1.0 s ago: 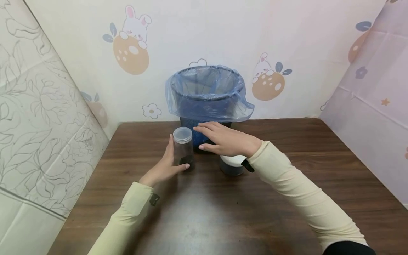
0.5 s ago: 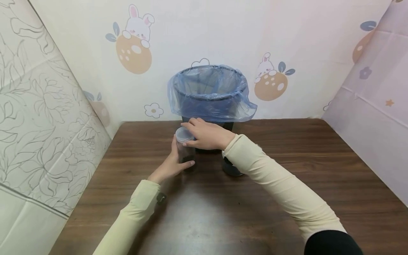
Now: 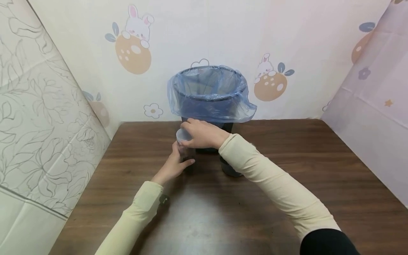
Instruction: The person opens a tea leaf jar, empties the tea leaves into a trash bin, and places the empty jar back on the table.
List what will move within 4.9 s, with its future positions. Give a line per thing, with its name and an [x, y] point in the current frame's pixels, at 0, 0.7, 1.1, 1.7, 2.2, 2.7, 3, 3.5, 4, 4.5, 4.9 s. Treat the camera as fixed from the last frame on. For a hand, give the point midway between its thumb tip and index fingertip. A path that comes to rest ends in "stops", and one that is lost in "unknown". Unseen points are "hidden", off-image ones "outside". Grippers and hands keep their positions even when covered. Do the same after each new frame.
tall clear plastic jar: [187, 152] [196, 151] [202, 155] [204, 158] [206, 162] stops
small clear lid: [184, 135] [210, 141] [219, 148] [222, 152] [223, 157] stops
left hand: [192, 150] [202, 156] [205, 160] [208, 163] stops
right hand: [186, 137] [212, 143] [222, 150] [226, 154] [229, 158] [228, 156] [228, 159] [228, 155] [228, 158] [229, 155] [228, 154]

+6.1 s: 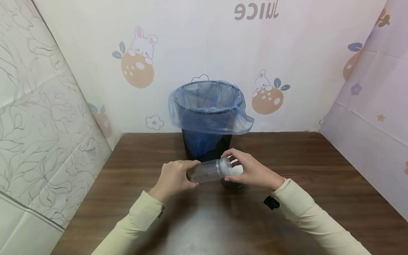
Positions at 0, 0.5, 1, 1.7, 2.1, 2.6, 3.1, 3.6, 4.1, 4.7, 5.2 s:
tall clear plastic jar: [204, 171] [203, 170] [203, 170] [202, 170] [202, 170] [201, 167] [200, 158] [197, 139] [191, 110] [190, 91] [190, 89]
small clear lid: [226, 167] [251, 153] [263, 163] [264, 170] [264, 171] stops
dark tea leaves: [191, 174] [188, 174] [187, 174] [187, 174] [187, 174] [185, 172] [184, 163] [180, 145] hidden hidden hidden
left hand: [205, 173] [203, 173] [202, 172] [201, 172] [202, 173] [200, 171] [198, 162] [195, 144] [189, 115] [187, 91] [188, 86]
right hand: [230, 168] [256, 157] [265, 165] [267, 172] [267, 175] [266, 175] [268, 135] [258, 101] [253, 91] [246, 86] [248, 89]

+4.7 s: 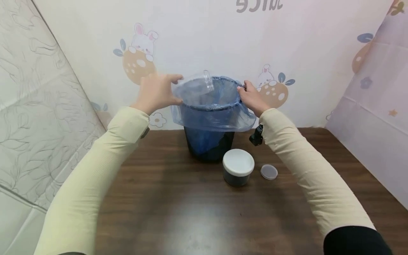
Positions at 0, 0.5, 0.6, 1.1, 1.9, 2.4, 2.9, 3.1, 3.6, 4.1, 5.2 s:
dark tea leaves: hidden hidden hidden hidden hidden [193, 91] [199, 95] [201, 94] [202, 95] [202, 96] [196, 94]
left hand: [187, 88] [188, 83] [187, 82] [186, 80] [191, 78] [193, 80] [195, 80] [196, 80] [198, 81] [198, 82] [195, 80]

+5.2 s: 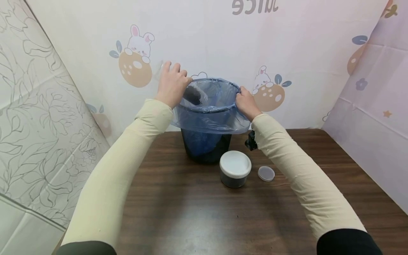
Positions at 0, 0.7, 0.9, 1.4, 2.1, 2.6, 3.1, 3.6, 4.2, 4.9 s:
tall clear plastic jar: [187, 89] [181, 84] [181, 83] [179, 78] [175, 79] [188, 91] [186, 92] [193, 91] [194, 93] [190, 111]
left hand: [191, 82] [189, 83] [190, 83] [192, 84] [190, 83] [186, 83] [183, 84] [188, 85] [192, 93] [191, 120]
right hand: [246, 87] [246, 87] [246, 87] [247, 87] [247, 86] [248, 86] [248, 85] [230, 78] [217, 80] [202, 96]

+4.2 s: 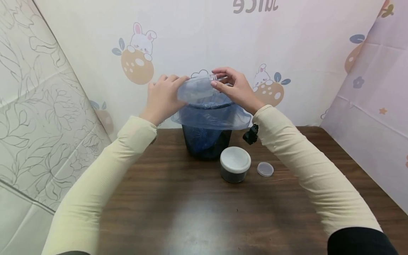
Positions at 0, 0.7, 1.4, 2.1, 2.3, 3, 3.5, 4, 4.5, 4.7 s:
tall clear plastic jar: [196, 90] [192, 107] [185, 136] [186, 156] stops
left hand: [194, 90] [192, 116] [195, 139] [195, 156] [194, 157] [193, 158] [194, 160] [186, 165] [188, 184] [203, 189]
right hand: [218, 77] [204, 93] [189, 120] [185, 143] [184, 144] [183, 144] [184, 144] [196, 144] [220, 150] [228, 156]

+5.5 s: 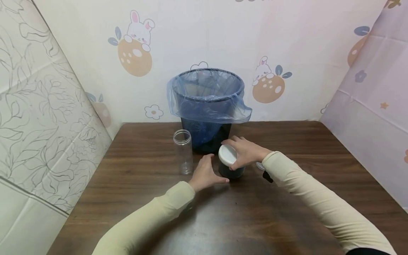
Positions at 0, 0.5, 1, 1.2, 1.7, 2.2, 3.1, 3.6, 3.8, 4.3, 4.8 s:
short wide tea jar: [231, 169] [225, 168] [223, 169] [223, 170] [224, 167] [222, 169] stops
white round lid: [230, 155] [226, 156] [226, 157] [226, 157] [233, 150] [242, 148] [235, 158] [235, 158] [236, 158] [236, 158] [240, 158]
right hand: [232, 155] [226, 156] [229, 159] [229, 159] [236, 152] [245, 149] [239, 159] [239, 160] [239, 159] [238, 159] [239, 153]

